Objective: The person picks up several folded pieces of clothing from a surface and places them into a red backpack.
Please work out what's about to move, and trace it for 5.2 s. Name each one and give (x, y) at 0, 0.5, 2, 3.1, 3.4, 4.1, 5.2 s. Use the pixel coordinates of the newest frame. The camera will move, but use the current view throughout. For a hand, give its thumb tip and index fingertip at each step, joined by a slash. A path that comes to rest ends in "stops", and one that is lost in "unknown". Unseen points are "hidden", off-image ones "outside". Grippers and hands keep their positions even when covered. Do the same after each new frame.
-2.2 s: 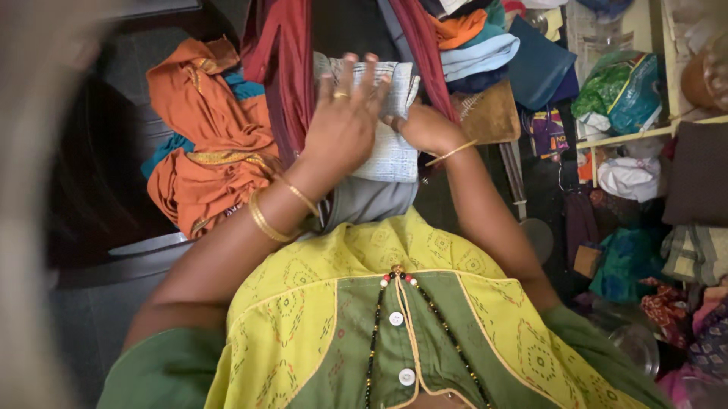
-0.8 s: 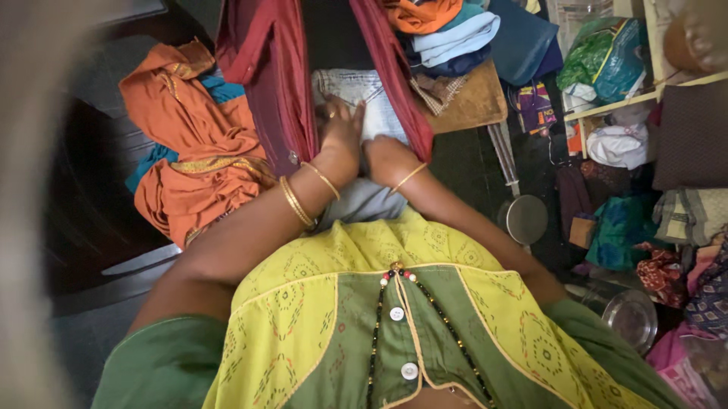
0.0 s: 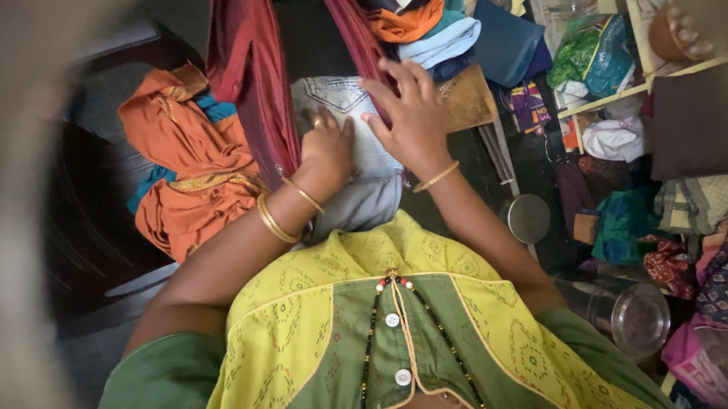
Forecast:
folded light blue jeans: (345, 127) (361, 115) (293, 163) stops
dark olive garment: hidden hidden outside outside outside (296, 19) outside
red backpack: (313, 82) (348, 68) (280, 27) (280, 27) (280, 27) (280, 27) (236, 107)
left hand: (354, 165)/(347, 113) (374, 148)/(361, 91) (324, 73)/(327, 45) (295, 70)/(291, 39) outside (323, 77)/(315, 50) (187, 85)/(131, 56)
right hand: (375, 117)/(368, 88) (413, 86)/(414, 46) outside unknown

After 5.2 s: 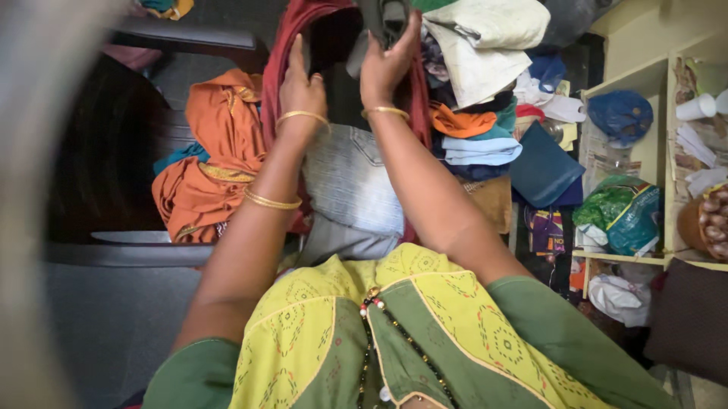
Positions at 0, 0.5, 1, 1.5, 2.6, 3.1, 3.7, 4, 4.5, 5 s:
dark olive garment: (379, 25) (337, 36) (322, 86) (361, 73) (414, 47) (404, 61) (402, 26) stops
folded cream ribbed garment: (483, 43) (483, 43) (483, 43) (483, 43) (483, 43) (483, 43) (483, 43) (483, 43) (483, 43) (520, 23)
red backpack: (345, 114) (349, 118) (352, 125) (362, 127) (351, 117) (363, 105) (373, 89) (406, 85) (415, 77) (453, 83)
left hand: (317, 76)/(293, 34) (321, 73)/(308, 52) (289, 53)/(322, 45) (322, 66)/(340, 61) (364, 164)/(373, 135) (365, 160)/(377, 130) (366, 147)/(377, 121) (358, 137)/(357, 117) (359, 122)/(355, 105) (361, 126)/(356, 109)
right hand: (374, 30)/(415, 7) (377, 66)/(394, 27) (346, 116)/(344, 74) (383, 93)/(396, 44) (384, 48)/(385, 34) (426, 85)/(433, 69) (397, 139)/(396, 112) (416, 122)/(403, 101) (426, 95)/(430, 68) (472, 38)/outside

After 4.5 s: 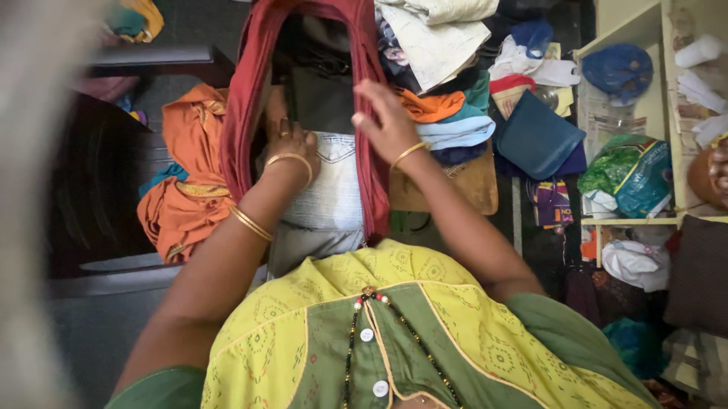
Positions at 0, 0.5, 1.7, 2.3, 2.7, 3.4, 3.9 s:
folded cream ribbed garment: (438, 32) (442, 33) (503, 57) (306, 113) (317, 130) (286, 135) (302, 139)
red backpack: (309, 116) (336, 120) stops
left hand: (311, 149)/(305, 132) (312, 153)/(306, 136) (347, 107)/(356, 83) (302, 103)/(333, 83) (306, 120)/(337, 102) (297, 133)/(330, 116) (299, 130)/(334, 116)
right hand: (363, 116)/(362, 90) (405, 52)/outside (563, 31)/(568, 19) (426, 135)/(423, 100) (371, 133)/(388, 63) (373, 136)/(350, 89) (393, 138)/(386, 88)

